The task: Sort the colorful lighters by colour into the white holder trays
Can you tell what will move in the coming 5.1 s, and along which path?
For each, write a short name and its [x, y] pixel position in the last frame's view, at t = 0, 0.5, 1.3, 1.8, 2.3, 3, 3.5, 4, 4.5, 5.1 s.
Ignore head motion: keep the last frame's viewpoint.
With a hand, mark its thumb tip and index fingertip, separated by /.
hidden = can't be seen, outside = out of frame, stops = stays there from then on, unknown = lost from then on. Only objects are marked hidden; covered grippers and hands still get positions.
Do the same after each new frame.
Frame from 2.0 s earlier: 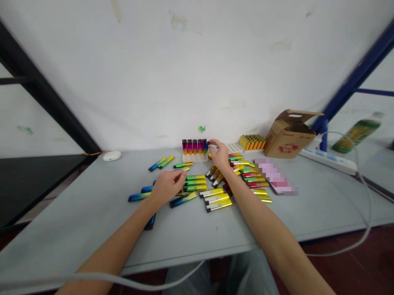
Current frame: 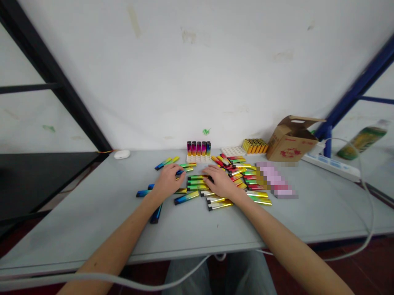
green and gold lighter: [197, 177] [197, 177] [190, 169] [175, 165] [175, 166] [175, 165] [176, 169] [173, 168] [173, 168] [177, 170]
left hand: [184, 172]/[184, 172] [182, 171]/[183, 171] [196, 174]/[198, 169] [177, 162]/[183, 164] [177, 168]/[177, 170] [168, 157]/[179, 164] [172, 155]/[177, 175] [172, 157]/[172, 174] [172, 157]/[174, 172] [177, 159]/[177, 175]
right hand: [204, 179]/[201, 177] [204, 178]/[202, 177] [200, 170]/[202, 170] [203, 171]/[202, 172] [204, 172]/[202, 173] [201, 178]/[198, 173] [199, 181]/[197, 176] stops

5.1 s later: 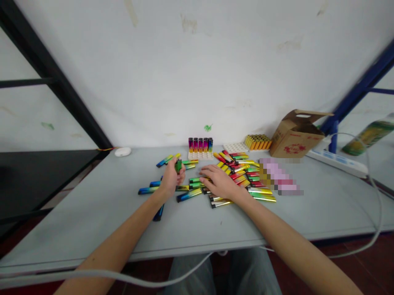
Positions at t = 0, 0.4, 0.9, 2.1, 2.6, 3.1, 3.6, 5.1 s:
green and gold lighter: [179, 166] [180, 167] [183, 163] [199, 172] [207, 163] [213, 149] [211, 147] [212, 146]
left hand: [178, 156]/[179, 172] [179, 156]/[181, 173] [181, 158]/[186, 161] [206, 177]/[209, 175] [201, 167]/[201, 166] [193, 164]/[193, 166] [193, 164]/[192, 166] [190, 172]/[192, 166]
right hand: [200, 180]/[198, 176] [200, 180]/[199, 177] [202, 176]/[201, 173] [204, 169]/[199, 162] [208, 161]/[209, 155] [215, 146]/[216, 143] [215, 148]/[211, 142] [201, 172]/[198, 169]

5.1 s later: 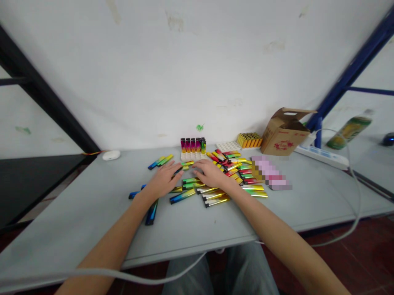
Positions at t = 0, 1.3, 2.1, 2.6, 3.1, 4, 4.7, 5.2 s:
green and gold lighter: [187, 164] [203, 153] [190, 160] [181, 167] [181, 168] [182, 170] [187, 174] [186, 175]
left hand: [183, 173]/[184, 167] [178, 168]/[180, 166] [192, 172]/[191, 176] [185, 167]/[188, 170] [186, 170]/[189, 167] [181, 176]/[181, 178] [190, 177]/[191, 178] [191, 177]/[192, 177]
right hand: [194, 172]/[191, 169] [200, 156]/[200, 155] [188, 161]/[182, 161] [194, 155]/[188, 158] [210, 145]/[191, 153] [188, 166]/[183, 166] [189, 167]/[186, 170] [195, 157]/[192, 162]

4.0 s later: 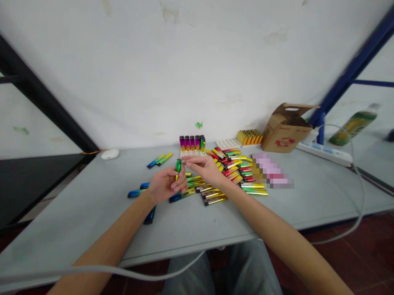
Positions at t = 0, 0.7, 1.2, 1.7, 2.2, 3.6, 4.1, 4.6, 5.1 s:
green and gold lighter: [178, 169] [183, 173] [183, 173] [180, 157] [180, 162] [186, 165] [189, 159] [194, 162] [196, 159]
left hand: [180, 175]/[180, 177] [189, 175]/[190, 176] [190, 175]/[191, 176] [178, 146]/[189, 159] [179, 148]/[180, 169] [177, 150]/[190, 167] [191, 153]/[194, 156] [197, 158]/[200, 159] [205, 165]/[206, 171]
right hand: [186, 164]/[182, 165] [188, 165]/[185, 169] [194, 155]/[191, 160] [212, 142]/[199, 152] [209, 144]/[200, 154] [209, 144]/[200, 153] [200, 152]/[197, 151] [196, 157]/[194, 151] [198, 156]/[196, 150]

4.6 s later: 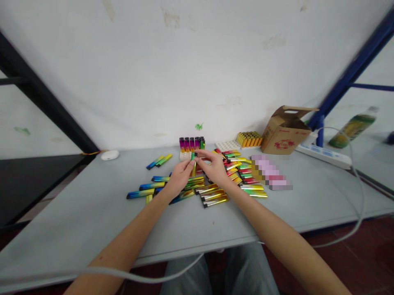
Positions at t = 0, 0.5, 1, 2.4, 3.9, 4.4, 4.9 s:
green and gold lighter: [193, 163] [196, 160] [201, 153] [197, 146] stops
green and gold lighter: [194, 180] [194, 180] [194, 180] [194, 180] [193, 178] [204, 156] [207, 159]
left hand: [197, 160]/[200, 160] [204, 167]/[205, 172] [194, 161]/[194, 163] [195, 165]/[197, 168] [182, 171]/[182, 170] [178, 161]/[180, 166] [184, 163]/[184, 167]
right hand: [196, 159]/[193, 152] [197, 157]/[196, 151] [204, 150]/[203, 145] [203, 153]/[200, 140] [195, 181]/[194, 179] [202, 152]/[202, 155] [203, 153]/[198, 155]

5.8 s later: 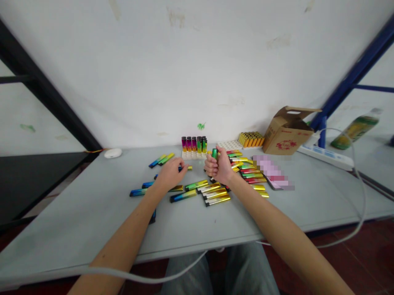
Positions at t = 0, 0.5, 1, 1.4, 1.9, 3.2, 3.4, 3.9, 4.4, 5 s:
green and gold lighter: [214, 156] [212, 156] [212, 157] [211, 156] [210, 157] [209, 157] [207, 157] [201, 147] [199, 148] [195, 147]
right hand: [215, 144]/[217, 161] [211, 149]/[213, 161] [213, 149]/[213, 162] [211, 150]/[213, 160] [209, 149]/[211, 162] [207, 151]/[205, 154] [204, 154]/[202, 156] [202, 147]/[203, 142] [195, 148]/[195, 144] [197, 147]/[198, 139]

